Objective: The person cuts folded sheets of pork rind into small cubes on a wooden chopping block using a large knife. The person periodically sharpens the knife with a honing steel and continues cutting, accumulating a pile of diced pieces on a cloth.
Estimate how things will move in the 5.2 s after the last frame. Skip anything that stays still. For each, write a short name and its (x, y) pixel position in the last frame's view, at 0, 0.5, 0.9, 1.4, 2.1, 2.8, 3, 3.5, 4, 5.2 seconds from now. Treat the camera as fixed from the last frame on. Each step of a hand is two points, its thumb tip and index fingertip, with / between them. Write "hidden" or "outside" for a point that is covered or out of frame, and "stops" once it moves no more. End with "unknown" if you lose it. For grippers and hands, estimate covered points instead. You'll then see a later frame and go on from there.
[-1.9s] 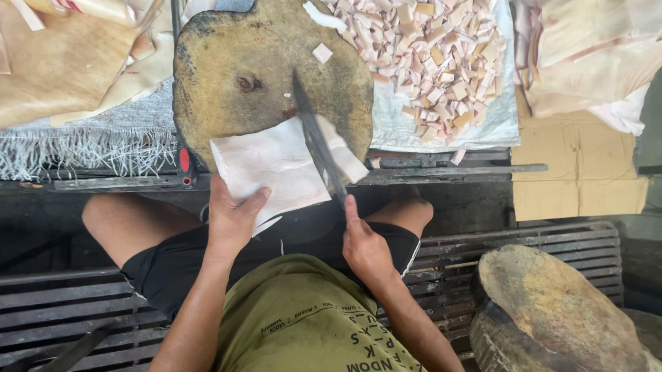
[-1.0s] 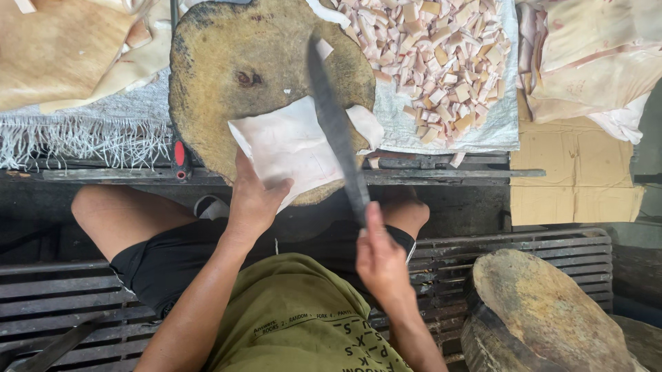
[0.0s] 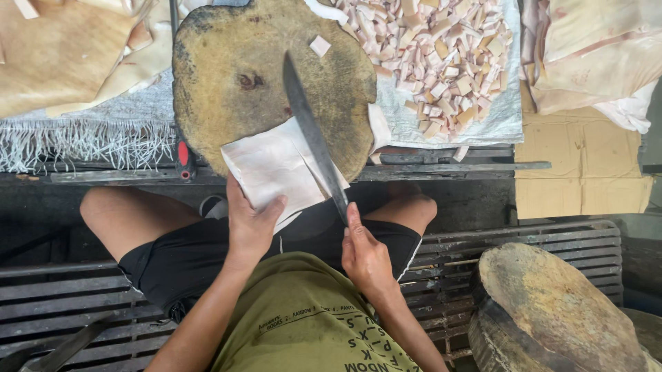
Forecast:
large knife: (319, 150) (464, 124) (359, 135) (433, 150) (441, 150) (456, 139) (442, 115) (393, 98) (382, 107) (330, 142)
folded pork rind sheet: (281, 169) (287, 166) (271, 150) (280, 152) (280, 152) (280, 152) (280, 152) (280, 152) (280, 152) (292, 156)
curled pork rind offcut: (379, 127) (379, 127) (379, 127) (379, 127) (479, 80) outside outside outside outside hidden
pork rind strip: hidden hidden (343, 149) (376, 144) (401, 138) (441, 66) outside outside outside (251, 27)
long pork rind strip: hidden hidden outside outside outside outside outside outside (230, 16) (235, 48)
left hand: (284, 197)/(247, 158) (287, 196)/(248, 159) (268, 173)/(232, 130) (358, 138)/(369, 139) (373, 154)/(373, 130) (404, 101)/(416, 79) outside (233, 13)/outside (255, 29)/outside (255, 180)/(269, 153)
right hand: (347, 235)/(354, 204) (361, 233)/(373, 200) (368, 221)/(381, 187) (413, 209)/(439, 183) (418, 196)/(443, 177) (424, 194)/(453, 172) (412, 182)/(439, 155) (378, 165)/(399, 134) (373, 174)/(392, 141) (357, 220)/(362, 188)

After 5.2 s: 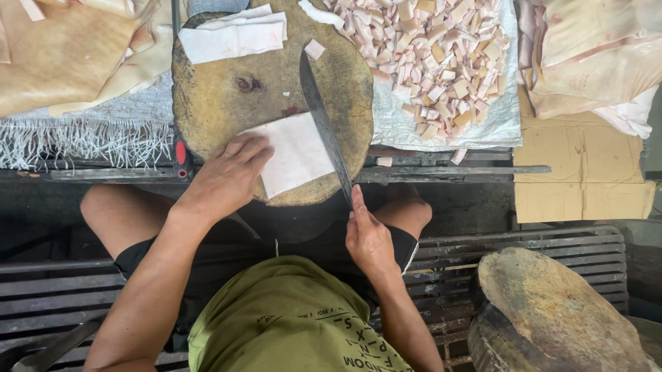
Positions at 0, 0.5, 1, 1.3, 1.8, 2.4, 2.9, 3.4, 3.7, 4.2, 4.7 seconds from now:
large knife: (328, 139) (330, 139) (331, 139) (331, 132) (355, 114) (347, 151) (332, 130) (399, 109) (322, 144) (544, 162) (334, 141)
folded pork rind sheet: (290, 153) (298, 149) (302, 151) (295, 156) (299, 166) (291, 166) (302, 153) (295, 148) (289, 152) (297, 149) (295, 162)
left hand: (253, 175)/(267, 149) (249, 177)/(272, 158) (304, 146)/(284, 109) (320, 152)/(313, 132) (297, 175)/(309, 165) (297, 154)/(293, 139) (302, 164)/(289, 127) (266, 185)/(278, 165) (276, 186)/(285, 170) (283, 183)/(283, 166) (288, 184)/(292, 167)
right hand: (353, 218)/(359, 186) (386, 221)/(390, 211) (356, 220)/(360, 186) (350, 211)/(358, 179) (364, 193)/(376, 160) (371, 232)/(379, 200) (356, 223)/(366, 192) (399, 218)/(418, 189) (349, 225)/(353, 191) (429, 245)/(480, 236) (353, 219)/(364, 184)

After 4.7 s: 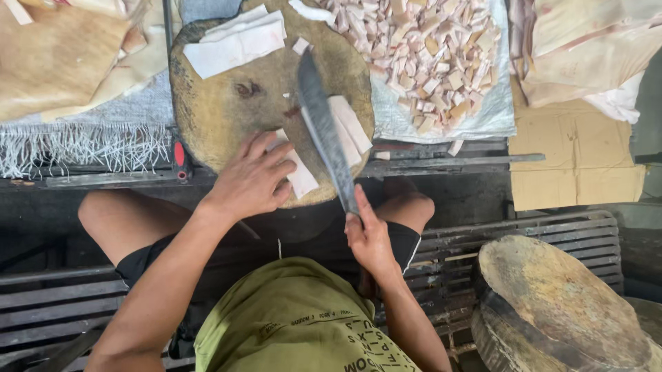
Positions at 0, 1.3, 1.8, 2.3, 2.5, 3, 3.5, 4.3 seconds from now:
large knife: (329, 143) (381, 153) (373, 154) (388, 144) (363, 136) (348, 142) (341, 143) (408, 116)
folded pork rind sheet: (292, 165) (292, 162) (295, 165) (322, 151) (323, 158) (321, 156) (318, 158) (314, 158)
pork rind strip: (352, 124) (297, 77) (244, 38) stops
pork rind strip: (343, 143) (295, 78) (244, 61) stops
left hand: (286, 187)/(289, 170) (275, 105)/(290, 72) (283, 174)/(283, 147) (314, 153)/(309, 136) (303, 156)/(304, 148) (301, 158)/(302, 151) (305, 159)/(303, 152) (305, 159)/(299, 156)
right hand: (351, 219)/(360, 184) (379, 214)/(393, 185) (371, 218)/(385, 186) (384, 217)/(402, 186) (374, 217)/(388, 186) (376, 221)/(388, 191) (369, 223)/(378, 192) (382, 226)/(403, 204)

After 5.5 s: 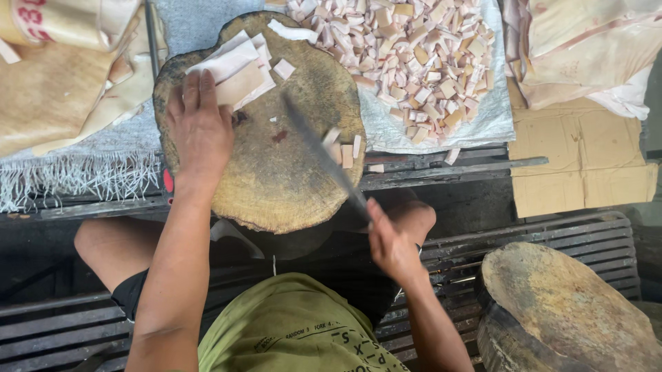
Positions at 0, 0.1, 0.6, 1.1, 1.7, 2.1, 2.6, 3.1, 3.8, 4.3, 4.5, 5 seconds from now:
large knife: (329, 163) (364, 133) (409, 144) (389, 79) (360, 116) (331, 117) (318, 134) (312, 138) (346, 109) (349, 109) (291, 153) (296, 175)
round wooden chopping block: (261, 122) (261, 122) (260, 124) (236, 73) stops
pork rind strip: (234, 86) (232, 87) (260, 116) (271, 76) (298, 97) (301, 140) (295, 150) (294, 144) (287, 147) (279, 154) stops
left hand: (224, 108)/(204, 70) (227, 109)/(201, 68) (246, 129)/(240, 112) (261, 81)/(249, 63) (288, 121)/(289, 96) (289, 161)/(292, 132) (286, 168)/(282, 136) (281, 166)/(278, 146) (285, 168)/(276, 148) (287, 173)/(269, 144) (273, 171)/(255, 141) (211, 108)/(191, 81)
right hand: (371, 225)/(373, 198) (384, 199)/(390, 174) (350, 186)/(372, 174) (343, 125)/(364, 111) (347, 175)/(368, 144) (354, 198)/(363, 166) (353, 213)/(354, 179) (356, 209)/(352, 176) (369, 219)/(382, 189) (367, 225)/(382, 195) (342, 231)/(341, 197) (347, 233)/(351, 197)

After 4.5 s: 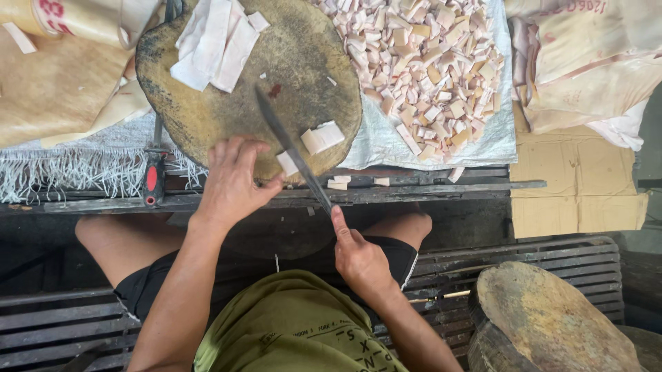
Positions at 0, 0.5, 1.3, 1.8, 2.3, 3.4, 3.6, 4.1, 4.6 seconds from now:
large knife: (298, 160) (302, 182) (362, 137) (364, 139) (343, 151) (329, 141) (380, 119) (318, 168) (374, 147)
pork rind strip: hidden hidden (241, 40) (313, 152) (308, 160) (302, 163) (302, 163) (302, 164) hidden
left hand: (279, 177)/(264, 147) (222, 113)/(204, 86) (219, 72)/(212, 42) (305, 158)/(301, 142) (277, 190)/(285, 170) (278, 182)/(293, 164) (285, 179)/(293, 164) (263, 152)/(269, 140) (246, 88)/(219, 56)
right hand: (344, 240)/(346, 206) (348, 241)/(354, 206) (374, 204)/(383, 177) (369, 219)/(383, 186) (368, 222)/(380, 191) (366, 234)/(372, 201) (374, 238)/(391, 213) (360, 250)/(367, 213) (386, 208)/(396, 183)

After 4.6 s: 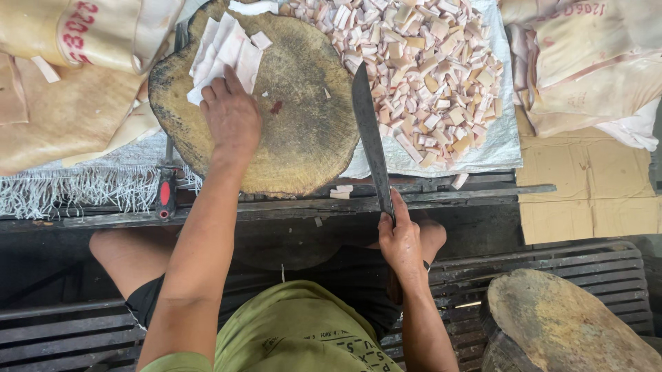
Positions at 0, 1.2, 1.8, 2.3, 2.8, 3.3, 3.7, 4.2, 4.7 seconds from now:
large knife: (374, 155) (364, 142) (395, 123) (387, 123) (389, 127) (321, 166) (377, 146) (384, 154) (364, 160)
long pork rind strip: (210, 79) (210, 79) (210, 79) (210, 79) (210, 79) (210, 79) (224, 69) (282, 112) (259, 159)
pork rind strip: (246, 68) (302, 163) (298, 165) (293, 167) (291, 169) (288, 170) hidden hidden hidden
left hand: (250, 101)/(224, 71) (284, 179)/(284, 160) (289, 180)/(284, 161) (289, 181)/(283, 162) (291, 188)/(276, 161) (252, 157)/(253, 137) (233, 103)/(208, 75) (283, 118)/(278, 113) (245, 184)/(224, 148)
right hand: (386, 216)/(396, 191) (382, 234)/(395, 201) (384, 234)/(404, 208) (379, 241)/(397, 215) (375, 245)/(394, 218) (356, 252)/(364, 216) (388, 210)/(400, 183) (387, 223)/(399, 195) (373, 230)/(381, 199)

